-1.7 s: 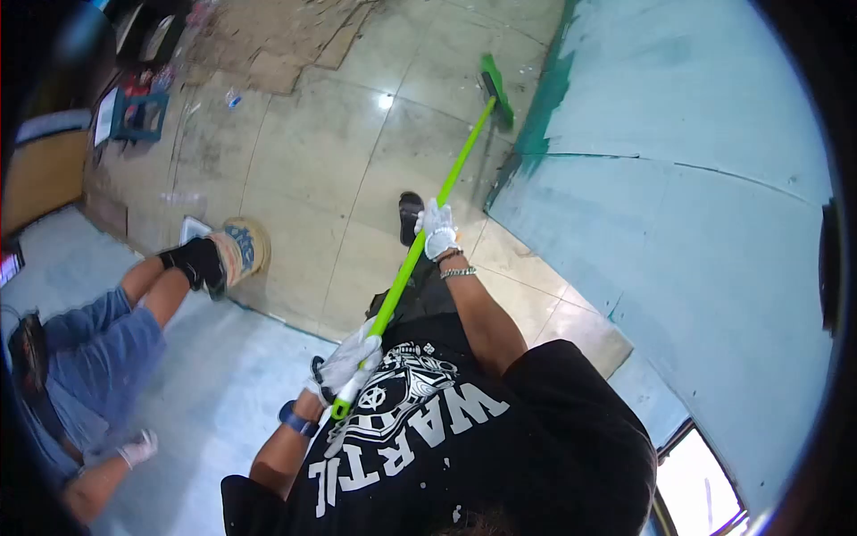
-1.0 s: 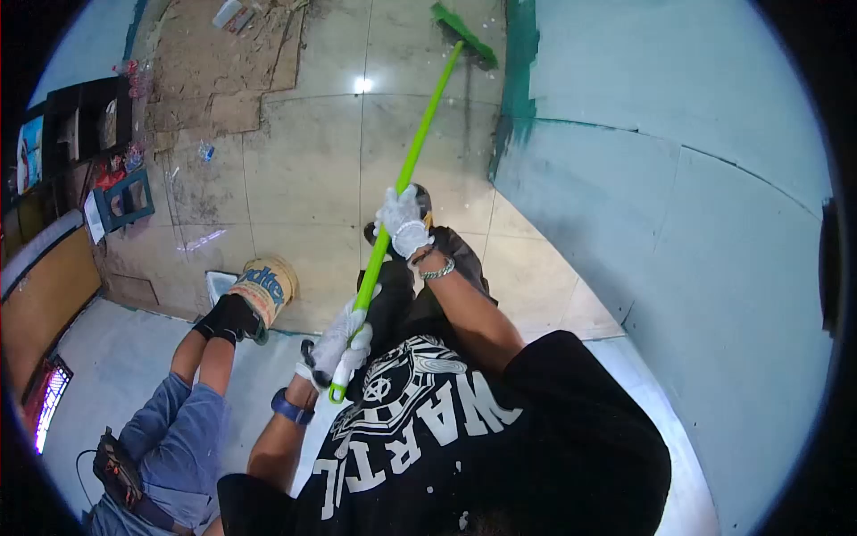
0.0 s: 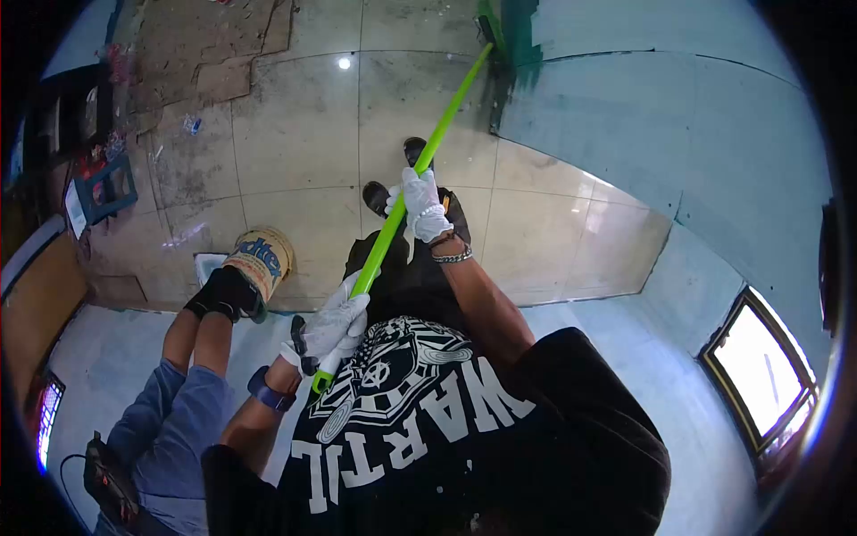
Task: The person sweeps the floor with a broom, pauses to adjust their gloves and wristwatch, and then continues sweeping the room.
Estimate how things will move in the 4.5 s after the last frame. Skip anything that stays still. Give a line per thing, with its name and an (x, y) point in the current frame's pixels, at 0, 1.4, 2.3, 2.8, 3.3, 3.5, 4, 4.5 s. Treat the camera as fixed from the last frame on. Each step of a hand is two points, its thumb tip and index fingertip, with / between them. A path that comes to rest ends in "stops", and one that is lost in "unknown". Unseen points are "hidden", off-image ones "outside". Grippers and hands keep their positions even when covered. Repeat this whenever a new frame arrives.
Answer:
green broom: (428, 151) (349, 184) (280, 242) (260, 261) (235, 276) (235, 284) (228, 314) (343, 264)
left hand: (362, 310)/(370, 286) (293, 367)/(299, 340) (302, 399)/(281, 366) (312, 396)/(288, 376) (318, 409)/(300, 392) (301, 377)/(287, 365) (300, 408)/(295, 402) (308, 435)/(318, 413)
right hand: (402, 173)/(407, 179) (321, 220)/(328, 224) (288, 253)/(291, 265) (282, 304)/(287, 311) (285, 317)/(294, 311) (324, 263)/(333, 260) (361, 267)/(369, 265) (341, 258)/(343, 261)

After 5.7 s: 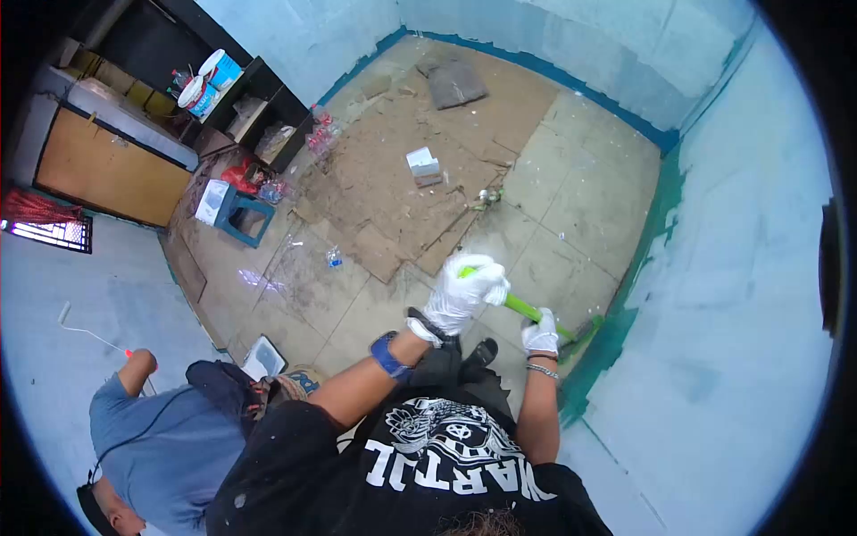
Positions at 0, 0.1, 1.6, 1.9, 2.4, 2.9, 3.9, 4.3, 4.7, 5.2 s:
green broom: (533, 314) (538, 294) (457, 148) (431, 123) (448, 134) (580, 172) (557, 64) (604, 87) (572, 55) (594, 37)
left hand: (500, 270)/(498, 292) (518, 247)/(517, 264) (430, 104)/(420, 110) (385, 77)/(374, 85) (397, 97)/(387, 107) (572, 103)/(564, 109) (551, 16)/(546, 23) (578, 32)/(576, 37) (557, 13)/(557, 18) outside
right hand: (541, 305)/(540, 308) (542, 292)/(541, 294) (454, 170)/(454, 175) (417, 153)/(415, 159) (440, 161)/(436, 166) (579, 204)/(575, 206) (534, 81)/(533, 82) (596, 117)/(593, 122) (563, 82)/(562, 89) (592, 67)/(591, 70)

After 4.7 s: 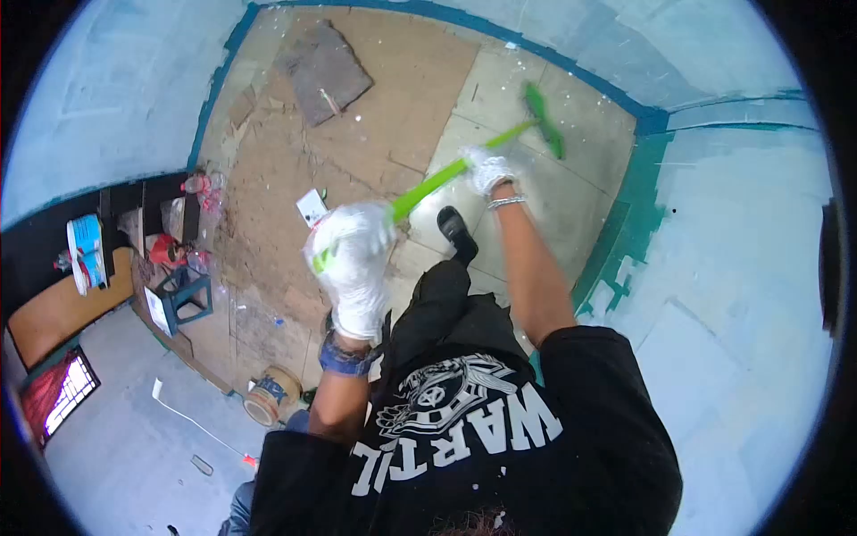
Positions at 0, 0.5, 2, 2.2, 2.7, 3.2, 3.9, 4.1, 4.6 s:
green broom: (458, 167) (520, 131) (551, 20) (546, 4) outside (370, 68) (500, 170) (587, 184) (637, 124)
left hand: (354, 222)/(358, 247) (388, 131)/(389, 172) outside outside outside (256, 41)/(308, 79) (402, 372)/(423, 395) (559, 244)/(555, 256) (653, 101)/(654, 125)
right hand: (458, 154)/(458, 162) (518, 132)/(517, 137) (550, 68)/(545, 71) (537, 60)/(537, 57) (419, 26)/(417, 28) (364, 126)/(368, 129) (481, 169)/(483, 176) (578, 165)/(574, 170) (612, 118)/(605, 122)

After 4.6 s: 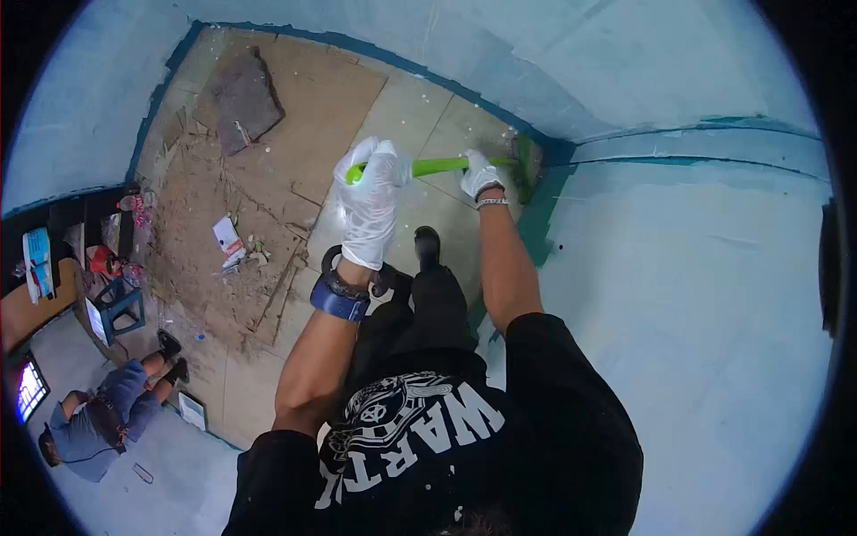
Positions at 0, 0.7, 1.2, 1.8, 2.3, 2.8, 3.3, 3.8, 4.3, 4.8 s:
green broom: (457, 163) (517, 159) (343, 273) (300, 341) (274, 469) (272, 526) (290, 515) (165, 458) (176, 487) (160, 496)
left hand: (383, 155)/(384, 181) (516, 124)/(501, 147) (276, 409)/(296, 426) (300, 468)/(308, 473) outside outside outside (245, 535)/(243, 527) (285, 511)/(284, 508) (272, 503)/(269, 497)
right hand: (466, 152)/(459, 158) (514, 154)/(506, 154) (337, 253)/(338, 265) (305, 281)/(309, 284) (264, 363)/(275, 370) (280, 459)/(268, 463) (282, 505)/(277, 506) (182, 468)/(179, 466) (180, 482)/(179, 482) (170, 496)/(171, 497)

